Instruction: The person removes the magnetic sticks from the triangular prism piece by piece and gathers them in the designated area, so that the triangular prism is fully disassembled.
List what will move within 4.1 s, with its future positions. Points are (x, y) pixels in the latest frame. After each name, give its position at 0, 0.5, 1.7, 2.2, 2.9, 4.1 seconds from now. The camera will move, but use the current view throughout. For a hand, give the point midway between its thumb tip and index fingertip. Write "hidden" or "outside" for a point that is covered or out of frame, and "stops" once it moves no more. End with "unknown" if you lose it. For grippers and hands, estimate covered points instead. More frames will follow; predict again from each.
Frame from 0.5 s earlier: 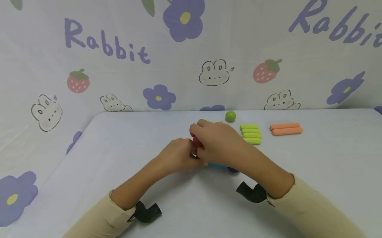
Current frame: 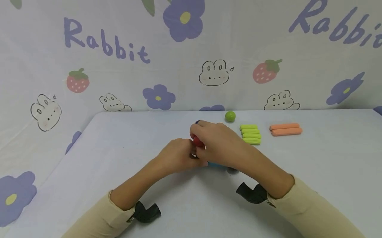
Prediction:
red magnetic ball: (198, 141) (203, 133) (249, 109) (243, 114) (241, 115) hidden
right hand: (201, 143) (201, 136) (241, 112) (238, 116) (236, 117) (212, 142)

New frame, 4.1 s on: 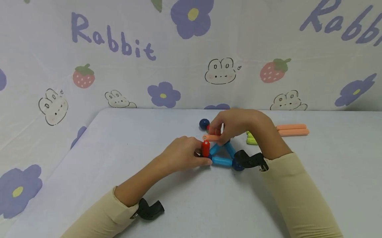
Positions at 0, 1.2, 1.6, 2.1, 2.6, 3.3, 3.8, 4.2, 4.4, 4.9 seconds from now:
long orange magnetic stick: (213, 138) (216, 121) (222, 119) (238, 129) (273, 139) (298, 140) (294, 139) stops
right hand: (216, 141) (218, 128) (225, 126) (237, 131) (271, 139) (295, 139) (289, 133) stops

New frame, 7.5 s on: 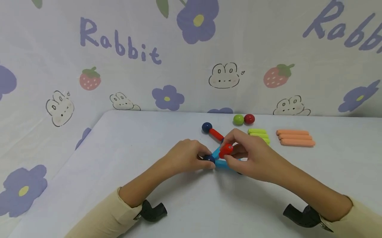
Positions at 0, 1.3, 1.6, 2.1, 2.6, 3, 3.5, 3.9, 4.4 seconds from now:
short red magnetic stick: (226, 151) (254, 153) (260, 155) (261, 151) stops
short red magnetic stick: (217, 135) (217, 135) (217, 135) (217, 135) (217, 135) (217, 135) (217, 135) (225, 136) (234, 133)
dark blue magnetic ball: (207, 128) (207, 128) (207, 128) (207, 128) (207, 128) (207, 128) (207, 127) (216, 121) (240, 122)
right hand: (225, 150) (251, 154) (257, 156) (260, 152) (261, 151) (237, 140) (207, 128) (213, 126) (234, 128)

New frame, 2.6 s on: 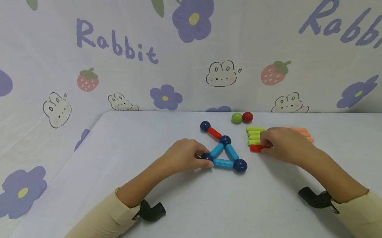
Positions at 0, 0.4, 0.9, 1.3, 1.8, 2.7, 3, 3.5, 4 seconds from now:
short red magnetic stick: (215, 133) (215, 133) (215, 133) (223, 134) (232, 131) stops
dark blue magnetic ball: (205, 126) (205, 126) (206, 126) (213, 119) (238, 120) (236, 109) (230, 104) (225, 111) (224, 116)
right hand: (259, 149) (236, 138) (205, 127) (211, 125) (232, 126) (230, 113) (226, 108) (222, 116) (222, 120)

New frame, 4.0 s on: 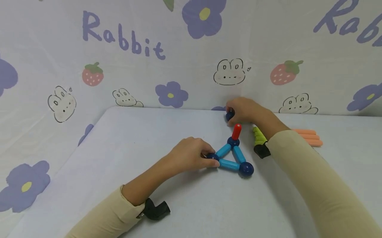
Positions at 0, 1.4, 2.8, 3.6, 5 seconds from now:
short red magnetic stick: (236, 132) (244, 140) (253, 145) (264, 157) hidden
right hand: (228, 120) (237, 142) (242, 148) (255, 158) (240, 165)

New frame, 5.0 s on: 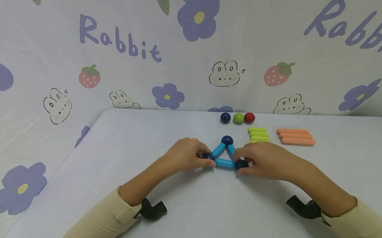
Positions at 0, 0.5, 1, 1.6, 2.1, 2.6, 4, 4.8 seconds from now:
dark blue magnetic ball: (242, 166) (243, 168) (245, 169) (244, 151) (229, 118) (217, 115) stops
right hand: (236, 165) (235, 168) (237, 169) (238, 153) (226, 120) (216, 115) (222, 125) (232, 156)

